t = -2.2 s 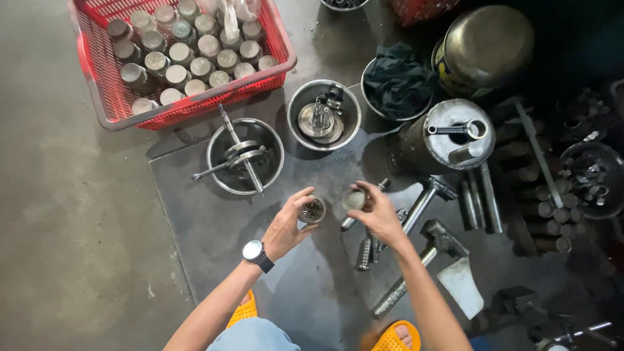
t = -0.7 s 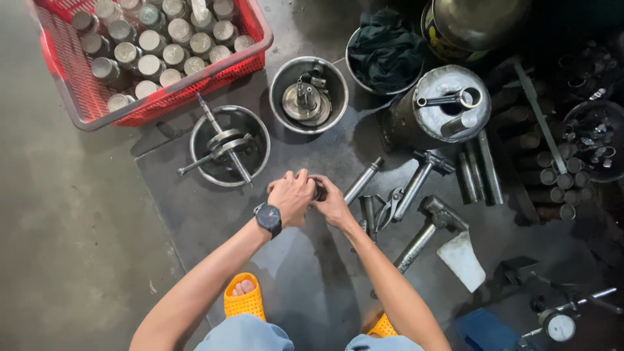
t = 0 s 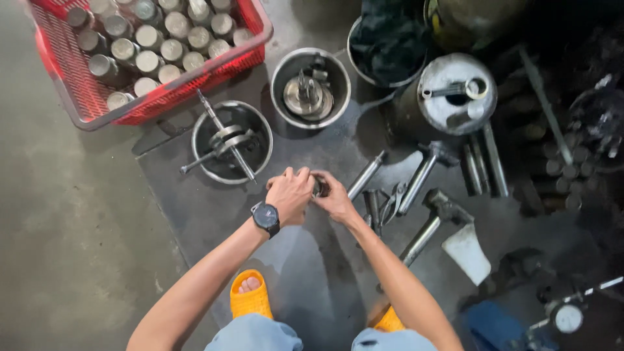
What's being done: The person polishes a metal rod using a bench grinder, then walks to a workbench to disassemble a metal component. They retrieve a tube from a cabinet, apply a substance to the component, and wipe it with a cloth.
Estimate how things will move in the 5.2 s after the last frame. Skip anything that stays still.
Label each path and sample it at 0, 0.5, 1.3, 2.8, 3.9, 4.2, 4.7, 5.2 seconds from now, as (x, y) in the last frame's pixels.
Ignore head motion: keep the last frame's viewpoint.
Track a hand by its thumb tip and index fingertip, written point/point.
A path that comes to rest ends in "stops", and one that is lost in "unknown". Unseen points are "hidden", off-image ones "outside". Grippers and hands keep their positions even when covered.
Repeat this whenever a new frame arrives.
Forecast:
small glass jar of needle rollers: (305, 181) (308, 176) (308, 183) (310, 182) (300, 172) stops
round metal jar lid: (320, 188) (323, 184) (324, 187) (324, 184) (322, 171) stops
left hand: (298, 209)/(303, 185) (298, 204)/(307, 181) (298, 205)/(311, 182) (298, 200)/(307, 181) (307, 187)/(289, 158) (304, 193)/(287, 166) (282, 89)/(291, 77) (300, 78)/(297, 75)
right hand: (309, 200)/(309, 174) (312, 195)/(311, 171) (312, 199)/(311, 173) (313, 198)/(312, 172) (336, 167)/(330, 163) (321, 174)/(315, 166) (319, 194)/(318, 186) (321, 210)/(319, 205)

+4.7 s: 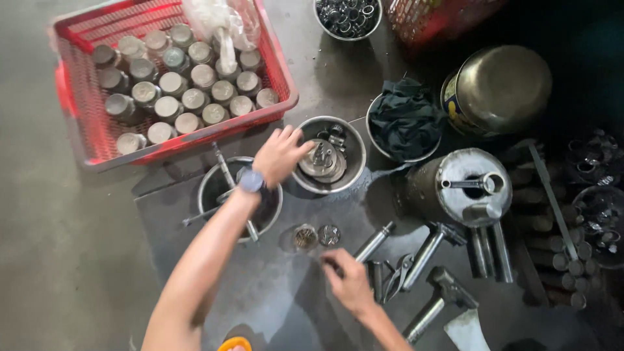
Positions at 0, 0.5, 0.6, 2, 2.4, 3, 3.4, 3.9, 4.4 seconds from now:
small metal bearing cage: hidden hidden hidden outside (584, 148) (488, 101) outside hidden outside
grey-beige cloth rag: hidden hidden hidden hidden hidden hidden (473, 254) (400, 319) (429, 182)
left hand: (301, 155)/(312, 145) (317, 140)/(314, 136) (315, 138)/(316, 131) outside (573, 164)/(575, 150) outside outside/(272, 14) unknown
right hand: (324, 265)/(324, 257) (323, 281)/(321, 274) (323, 280)/(321, 274) unknown

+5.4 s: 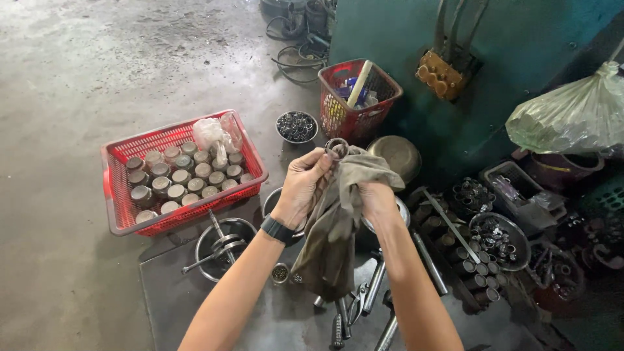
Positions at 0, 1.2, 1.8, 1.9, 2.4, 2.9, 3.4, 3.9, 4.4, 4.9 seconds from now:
small metal bearing cage: (336, 148) (342, 151) (349, 152) (348, 152) (326, 180) (334, 184) (334, 182) (336, 177) stops
grey-beige cloth rag: (339, 214) (343, 202) (348, 201) (346, 200) (350, 201) (341, 208) stops
left hand: (328, 161)/(332, 157) (334, 155)/(340, 156) (340, 162)/(344, 159) (338, 163)/(340, 157) (325, 183)/(323, 184) (327, 187)/(329, 183) (328, 186)/(329, 184) (332, 181)/(333, 182) stops
right hand: (354, 168)/(351, 159) (352, 169)/(349, 162) (355, 178)/(357, 166) (355, 182)/(357, 169) (327, 195)/(330, 180) (340, 190)/(344, 181) (339, 187)/(338, 185) (343, 185)/(344, 175) (339, 176)/(342, 175) (348, 190)/(345, 187)

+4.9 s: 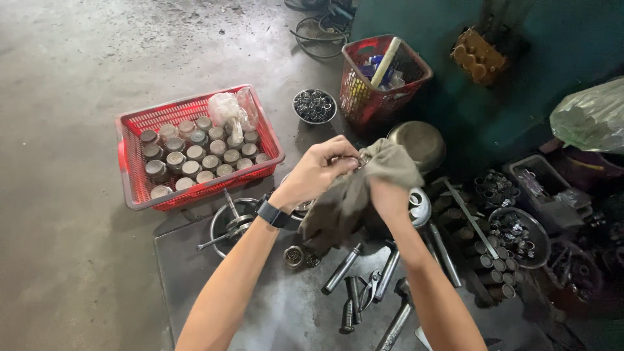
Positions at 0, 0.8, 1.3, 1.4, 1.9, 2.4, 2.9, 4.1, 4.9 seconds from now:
small metal bearing cage: (362, 159) (354, 146) (364, 146) (358, 147) (360, 145) (359, 146) (349, 140) (367, 142) (292, 158)
grey-beige cloth rag: (359, 190) (374, 182) (373, 182) (372, 182) (367, 182) (366, 181) (367, 177) (364, 187) (374, 200)
left hand: (356, 165)/(358, 164) (344, 141)/(350, 141) (352, 158)/(358, 139) (347, 148)/(357, 144) (347, 157)/(353, 134) (349, 159)/(356, 133) (346, 153)/(352, 132) (360, 152)/(365, 151) (287, 149)/(296, 150)
right hand: (369, 176)/(367, 172) (384, 162)/(382, 143) (380, 168)/(379, 160) (376, 172)/(371, 164) (377, 173)/(373, 162) (373, 166)/(373, 157) (389, 151)/(382, 145) (376, 144)/(371, 143) (417, 161)/(398, 149)

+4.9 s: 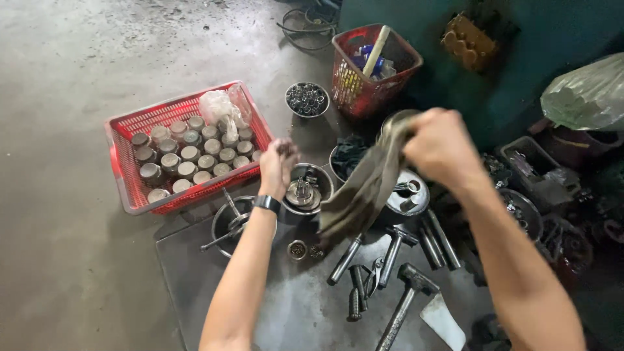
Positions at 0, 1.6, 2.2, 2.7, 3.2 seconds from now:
round metal jar lid: (317, 253) (317, 253) (317, 253) (302, 249) (298, 254)
small metal bearing cage: (284, 149) hidden (290, 261) (285, 268) (286, 277)
left hand: (279, 140)/(287, 141) (334, 175)/(329, 179) (287, 259)/(294, 266) (283, 273)/(289, 273) (284, 280)/(291, 279)

